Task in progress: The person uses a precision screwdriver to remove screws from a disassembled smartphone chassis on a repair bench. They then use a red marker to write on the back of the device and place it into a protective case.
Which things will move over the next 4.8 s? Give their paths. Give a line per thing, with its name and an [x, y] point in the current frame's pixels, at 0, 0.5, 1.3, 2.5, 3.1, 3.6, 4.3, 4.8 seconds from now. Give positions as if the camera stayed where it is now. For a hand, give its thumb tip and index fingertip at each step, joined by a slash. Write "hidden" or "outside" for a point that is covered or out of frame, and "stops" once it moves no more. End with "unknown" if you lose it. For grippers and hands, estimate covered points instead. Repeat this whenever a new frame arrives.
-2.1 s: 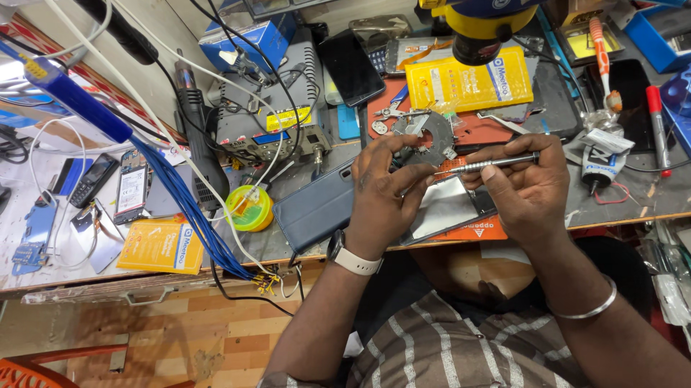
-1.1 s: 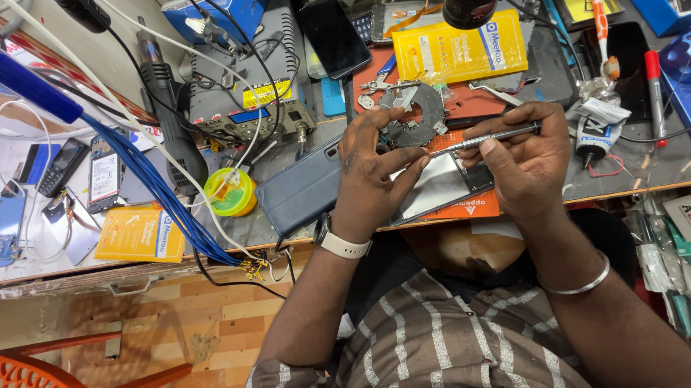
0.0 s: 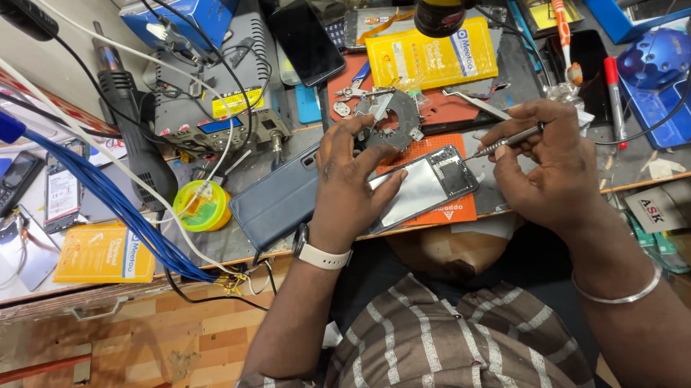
silver precision screwdriver: [507, 141] [505, 141] [500, 144] [475, 146] [482, 150] [472, 140] stops
left hand: [403, 178]/[394, 153] [404, 178]/[395, 153] [405, 179]/[394, 156] [386, 229]/[347, 194] [387, 241]/[345, 206] [388, 228]/[348, 198] [394, 226]/[355, 197] [396, 228]/[357, 197]
right hand: [501, 147]/[521, 111] [498, 146]/[516, 112] [495, 147]/[511, 115] [469, 159]/[473, 122] [465, 156]/[480, 117] [454, 147]/[483, 125] stops

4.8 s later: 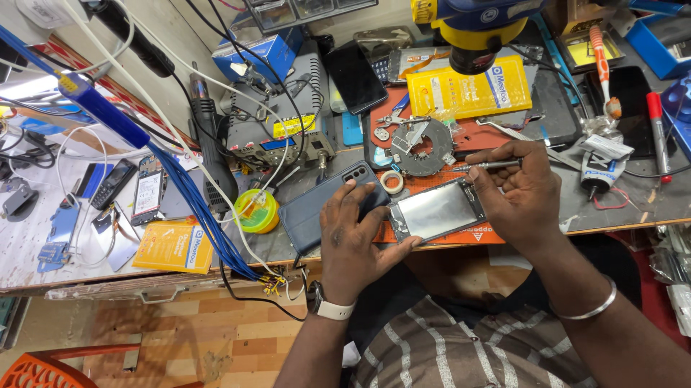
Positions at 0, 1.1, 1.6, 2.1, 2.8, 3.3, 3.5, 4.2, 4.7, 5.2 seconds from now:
silver precision screwdriver: [490, 165] [496, 165] [496, 161] [495, 160] [460, 200] [455, 207] [455, 208] [424, 199] [394, 207] [370, 214]
left hand: [418, 240]/[384, 211] [416, 241]/[384, 212] [417, 240]/[386, 211] [419, 240]/[387, 211] [405, 224]/[395, 204] [400, 227]/[394, 221] [403, 226]/[395, 222] [408, 253]/[373, 213] [402, 252]/[369, 217] [401, 254]/[368, 217]
right hand: [474, 171]/[498, 154] [480, 168]/[505, 153] [482, 166]/[503, 150] [483, 163]/[504, 149] [452, 206]/[474, 189] [449, 214]/[469, 195] [450, 214]/[469, 196] [419, 209]/[423, 164] [392, 215]/[390, 177] [370, 229]/[362, 195]

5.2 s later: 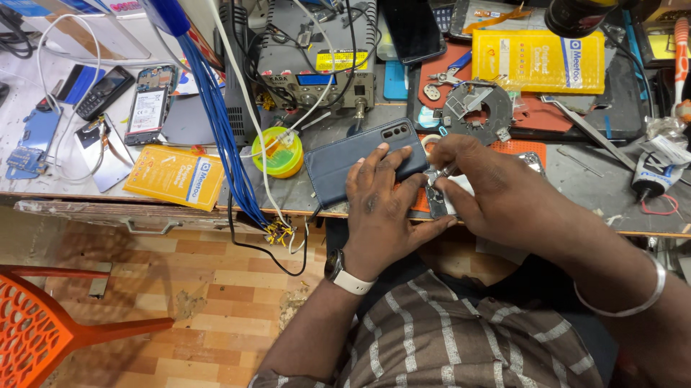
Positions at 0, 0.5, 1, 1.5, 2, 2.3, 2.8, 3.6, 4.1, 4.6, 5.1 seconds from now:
silver precision screwdriver: [444, 174] [442, 175] [507, 164] [576, 153] [651, 140] [636, 152] [604, 142] [601, 169] [591, 169] stops
crumpled glue tube with black nozzle: [656, 168] [656, 168] [656, 168] [656, 168] [656, 168] [656, 168] [656, 168] [656, 168] [671, 153] [642, 175] [540, 194]
left hand: [452, 223]/[422, 178] [454, 221]/[424, 177] [445, 221]/[422, 184] [442, 222]/[425, 188] [467, 228]/[438, 176] [485, 215]/[448, 167] [488, 192]/[446, 151] [487, 237]/[451, 190] [500, 253]/[464, 208] [497, 246]/[460, 200] [480, 219]/[443, 189]
right hand: [441, 190]/[438, 151] [437, 193]/[437, 160] [424, 189]/[433, 150] [423, 186]/[430, 144] [647, 133]/[690, 123] [640, 141]/[675, 134] [600, 127]/[616, 124] [629, 170]/[639, 172] outside [683, 198]/[688, 199] [566, 218]/[577, 197]

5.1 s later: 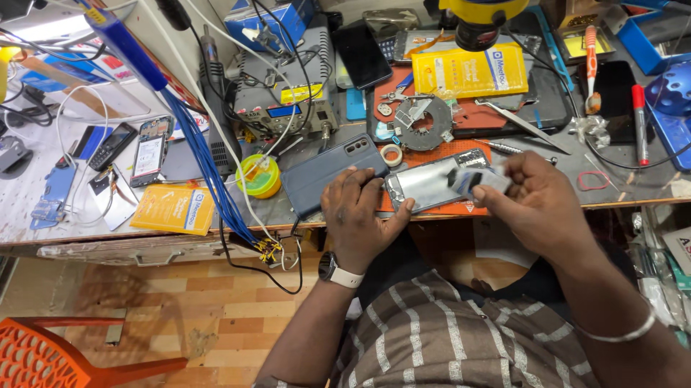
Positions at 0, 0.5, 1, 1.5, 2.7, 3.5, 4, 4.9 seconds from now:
crumpled glue tube with black nozzle: [480, 181] [413, 163] [405, 165] [418, 161] [464, 148] [506, 143] [512, 160] [446, 169]
left hand: [411, 202]/[379, 181] [394, 198]/[369, 170] [391, 197]/[367, 169] [391, 197]/[369, 169] [397, 194]/[381, 169] [399, 195]/[385, 174] [399, 196]/[384, 176] [377, 199]/[365, 170]
right hand: [480, 191]/[488, 174] [422, 162]/[412, 146] [416, 163]/[399, 151] [432, 159]/[416, 145] [486, 143]/[472, 131] [532, 141]/[514, 120] [548, 161]/[528, 142] [454, 171]/[453, 156]

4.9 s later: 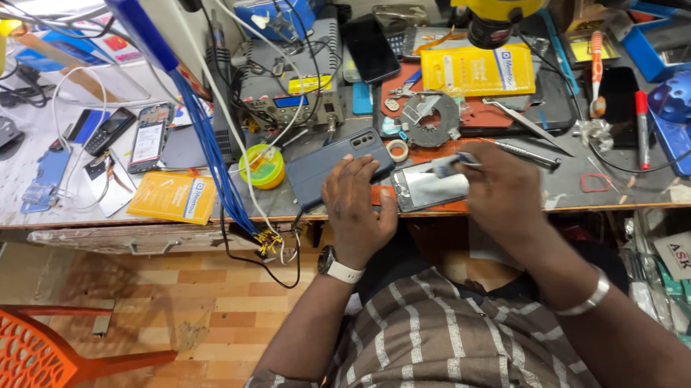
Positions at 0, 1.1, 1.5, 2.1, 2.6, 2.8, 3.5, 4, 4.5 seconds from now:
crumpled glue tube with black nozzle: [451, 165] [416, 197] [436, 200] [478, 191] [518, 178] [528, 177] [524, 149] [550, 150] [550, 150]
grey marker with red end: [642, 136] [642, 136] [642, 136] [642, 136] [642, 136] [642, 136] [642, 136] [645, 123] [657, 96]
red marker cap: [641, 102] [641, 102] [641, 102] [641, 102] [641, 102] [641, 102] [641, 102] [643, 98] [651, 68]
left hand: [385, 191]/[375, 161] [380, 193]/[372, 159] [381, 195]/[387, 173] [383, 193]/[389, 171] [385, 191]/[390, 170] [385, 192]/[390, 171] [386, 190]/[392, 170] [386, 189]/[390, 169] [391, 186]/[390, 163]
right hand: [463, 165]/[463, 150] [438, 197]/[418, 182] [459, 202]/[438, 186] [507, 191]/[483, 169] [549, 181]/[527, 160] [564, 179]/[542, 155] [546, 144]/[544, 129] [594, 154]/[626, 144] [661, 118]/[672, 112]

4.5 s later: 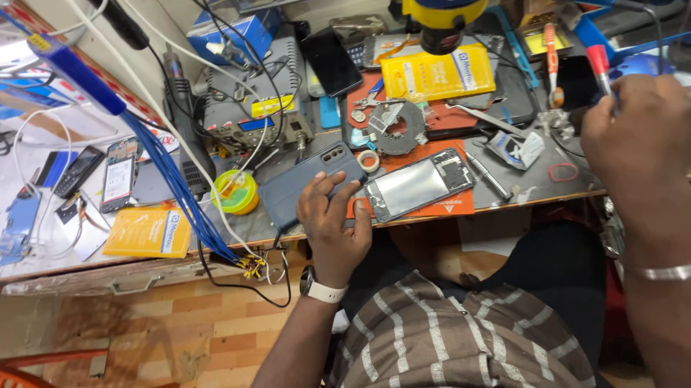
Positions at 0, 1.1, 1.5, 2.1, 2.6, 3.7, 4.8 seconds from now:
grey marker with red end: [606, 86] [459, 196] [439, 198] [441, 197] [443, 195] [450, 185] [449, 185]
red marker cap: [598, 59] [384, 215] [383, 218] stops
left hand: [361, 202]/[357, 180] [399, 223]/[375, 219] [396, 215]/[379, 213] stops
right hand: [609, 110]/[618, 103] [431, 190]/[439, 182] [413, 199]/[416, 195] [414, 198]/[419, 192] [416, 193]/[423, 189] [424, 179]/[430, 179] [423, 178]/[428, 180]

